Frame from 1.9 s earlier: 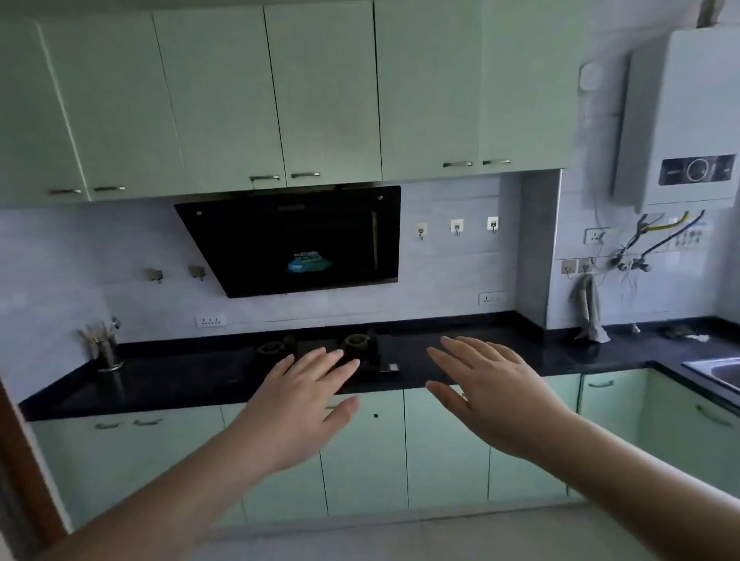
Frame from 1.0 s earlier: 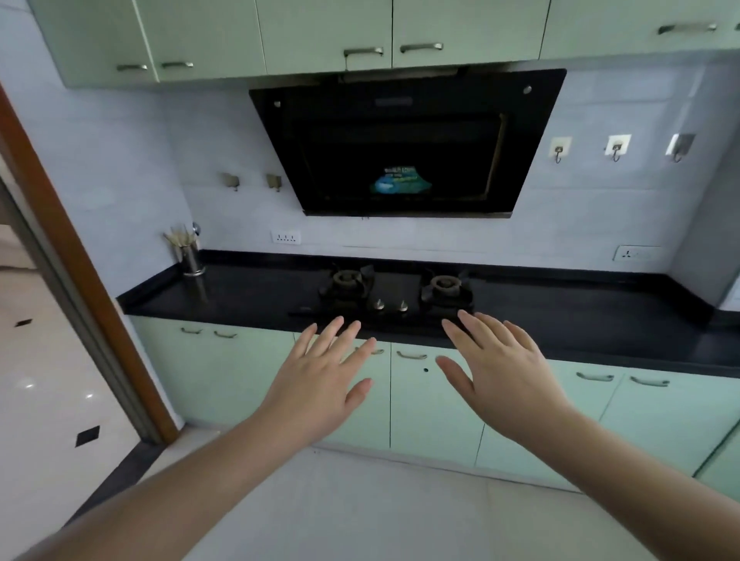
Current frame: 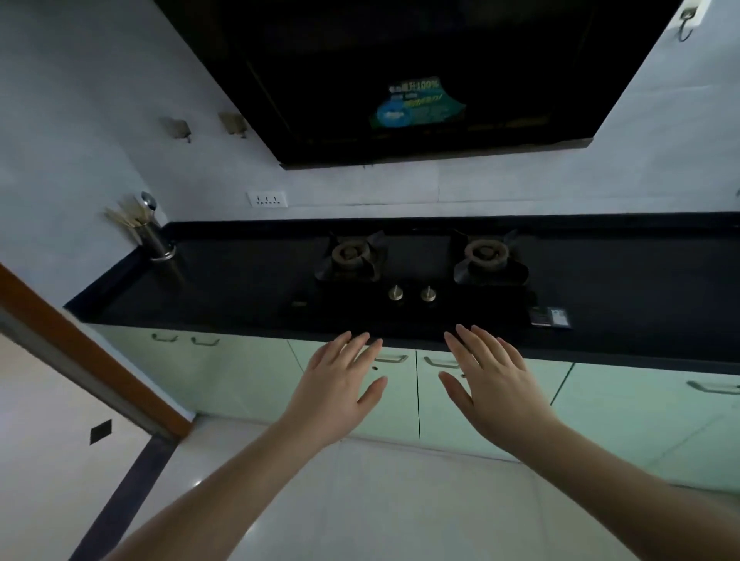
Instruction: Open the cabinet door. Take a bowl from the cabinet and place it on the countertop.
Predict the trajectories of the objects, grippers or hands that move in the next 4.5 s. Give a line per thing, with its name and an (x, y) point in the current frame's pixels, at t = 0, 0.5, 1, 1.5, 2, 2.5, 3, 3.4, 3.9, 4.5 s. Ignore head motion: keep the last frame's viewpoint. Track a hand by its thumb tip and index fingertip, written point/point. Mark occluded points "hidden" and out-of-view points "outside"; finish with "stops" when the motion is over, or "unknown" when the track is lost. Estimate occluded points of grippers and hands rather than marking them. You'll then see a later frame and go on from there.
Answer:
light green cabinet door: (372, 403) (372, 403) (372, 403) (359, 407) (356, 406) (333, 425) (313, 426) (309, 427) (307, 428) (303, 430)
light green cabinet door: (462, 419) (462, 419) (462, 419) (492, 408) (489, 410) (506, 427) (521, 443) (529, 452) (558, 464) (570, 464)
left hand: (384, 375)/(379, 336) (375, 362)/(377, 341) (397, 376)/(398, 356) (398, 377)/(393, 358) (398, 392)/(385, 388) (357, 436)/(342, 439) (299, 469)/(294, 436) (291, 488)/(296, 466) (292, 498)/(290, 469) (264, 510)/(268, 472)
right hand: (443, 371)/(446, 330) (431, 345)/(440, 325) (415, 367)/(418, 348) (425, 374)/(434, 360) (430, 392)/(437, 381) (440, 432)/(458, 446) (473, 470)/(502, 465) (501, 509)/(508, 483) (556, 538)/(577, 509) (417, 500)/(436, 469)

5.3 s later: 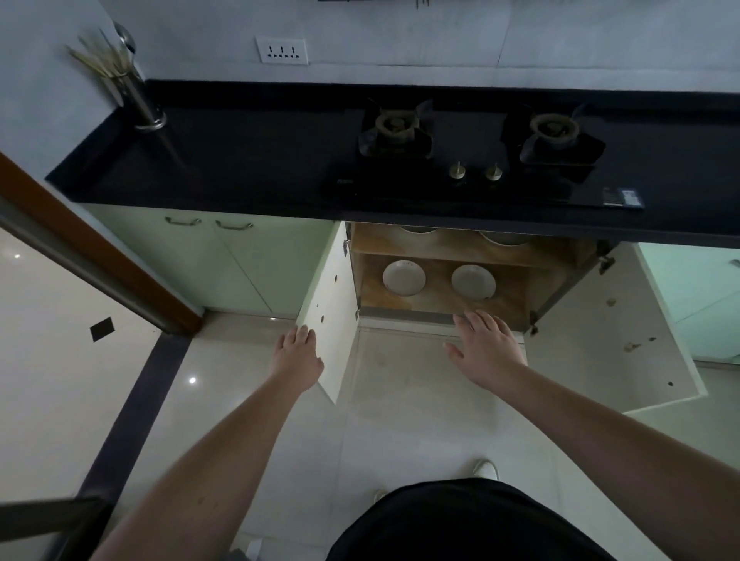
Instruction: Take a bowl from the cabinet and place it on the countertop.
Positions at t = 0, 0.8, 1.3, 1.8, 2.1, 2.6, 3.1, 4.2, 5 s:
light green cabinet door: (331, 312) (335, 278) stops
white shallow bowl with 'Life' print: (419, 229) (419, 229) (419, 229) (419, 229) (419, 229) (419, 229) (419, 229) (417, 244) (418, 255)
left hand: (319, 355)/(308, 326) (410, 279)/(400, 255) (414, 260)/(402, 244) (414, 269)/(406, 257) (410, 262)/(401, 247) (408, 259)/(403, 249) (397, 226)/(400, 226) (395, 249)/(394, 244) (392, 261)/(388, 252)
right hand: (445, 338)/(458, 309) (449, 277)/(456, 253) (441, 262)/(447, 246) (427, 271)/(431, 256) (426, 269)/(431, 255) (426, 265)/(431, 255) (438, 239)/(434, 238) (453, 239)/(448, 238) (449, 249)/(443, 246)

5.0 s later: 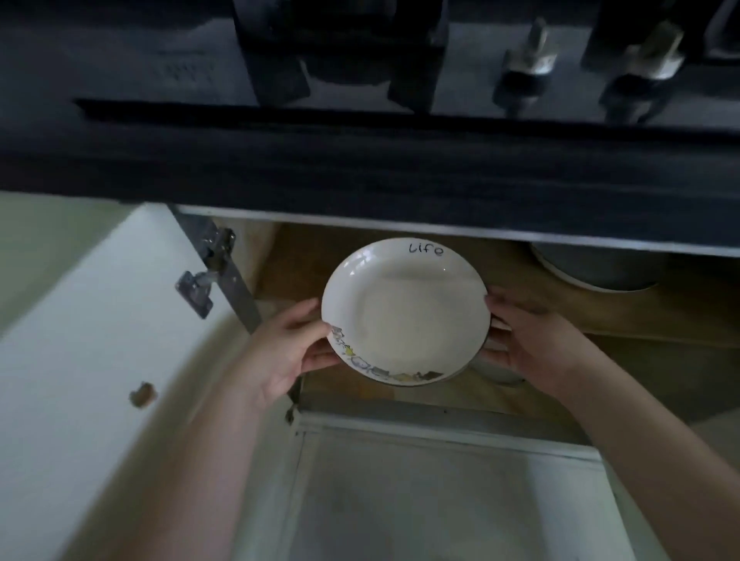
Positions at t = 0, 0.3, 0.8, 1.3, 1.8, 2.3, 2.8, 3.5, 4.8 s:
white shallow bowl with 'Life' print: (406, 312) (426, 369) outside hidden hidden hidden hidden hidden outside
left hand: (340, 327)/(330, 303) (333, 395)/(341, 360) outside unknown
right hand: (484, 297)/(468, 288) (523, 363)/(504, 339) outside/(688, 460) unknown

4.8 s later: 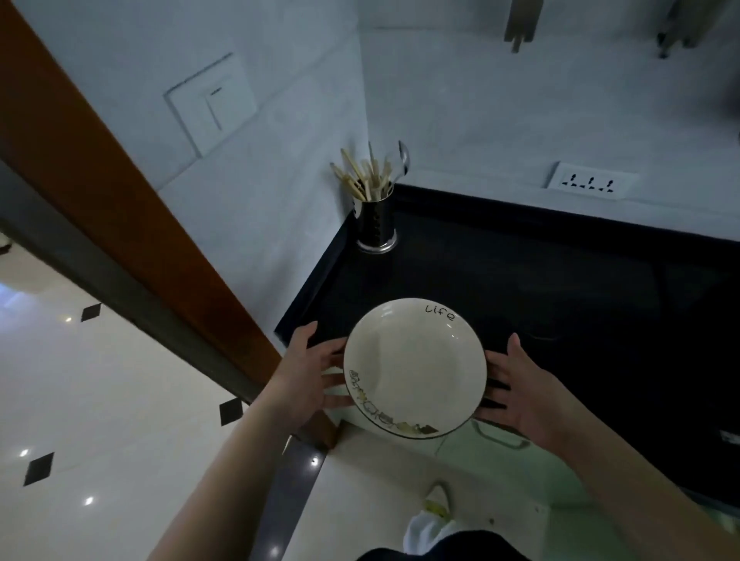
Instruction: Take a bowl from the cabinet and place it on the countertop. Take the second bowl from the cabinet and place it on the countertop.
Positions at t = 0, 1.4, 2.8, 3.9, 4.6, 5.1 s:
white shallow bowl with 'Life' print: (415, 368) (394, 300) (394, 293) stops
left hand: (321, 329)/(352, 339) (340, 272)/(352, 285) (333, 269)/(354, 282) (391, 305)/(393, 281) (466, 407)/(495, 365) outside
right hand: (506, 335)/(469, 355) (447, 276)/(437, 296) (453, 272)/(439, 292) (468, 315)/(474, 308) (521, 502)/(580, 470) outside

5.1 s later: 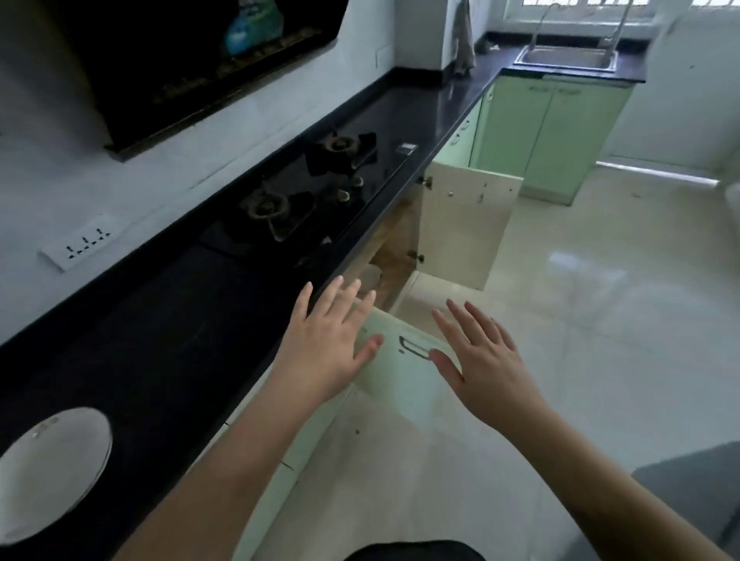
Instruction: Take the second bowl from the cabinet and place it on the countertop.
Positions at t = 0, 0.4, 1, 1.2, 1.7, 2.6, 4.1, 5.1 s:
left hand: (383, 329)/(371, 286) (487, 305)/(475, 266) (524, 249)/(517, 230) (554, 240)/(546, 222) (581, 199)/(554, 195) (466, 161)/(444, 159) (435, 188)/(414, 193) (393, 244)/(378, 242)
right hand: (433, 348)/(436, 311) (547, 327)/(550, 295) (607, 280)/(618, 260) (626, 268)/(636, 249) (640, 220)/(639, 203) (494, 150)/(483, 140) (442, 179)/(427, 174) (401, 237)/(390, 235)

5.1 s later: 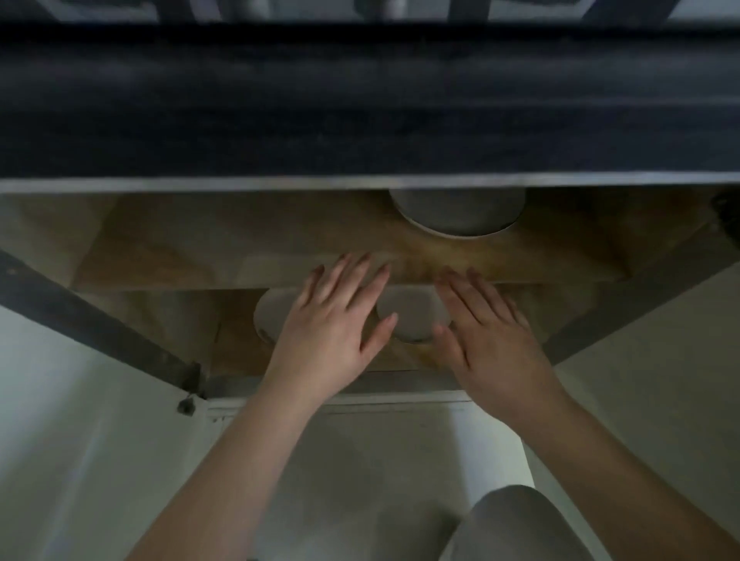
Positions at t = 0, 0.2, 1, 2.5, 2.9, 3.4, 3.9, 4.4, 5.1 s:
white shallow bowl with 'Life' print: (458, 206) (458, 206) (458, 206) (432, 229) (426, 239) (401, 292) (387, 306) (404, 328) hidden
left hand: (395, 313)/(381, 268) (394, 317)/(381, 272) (387, 306)/(384, 279) (338, 169)/(359, 196) (324, 180)/(354, 212) (295, 234)/(322, 244) (296, 280)/(308, 261) (288, 322)/(301, 288) unknown
right hand: (440, 321)/(439, 284) (437, 316)/(441, 281) (429, 300)/(434, 278) (483, 243)/(489, 242) (489, 241)/(492, 228) (480, 283)/(478, 273) (470, 294)/(453, 293) (510, 350)/(490, 340) unknown

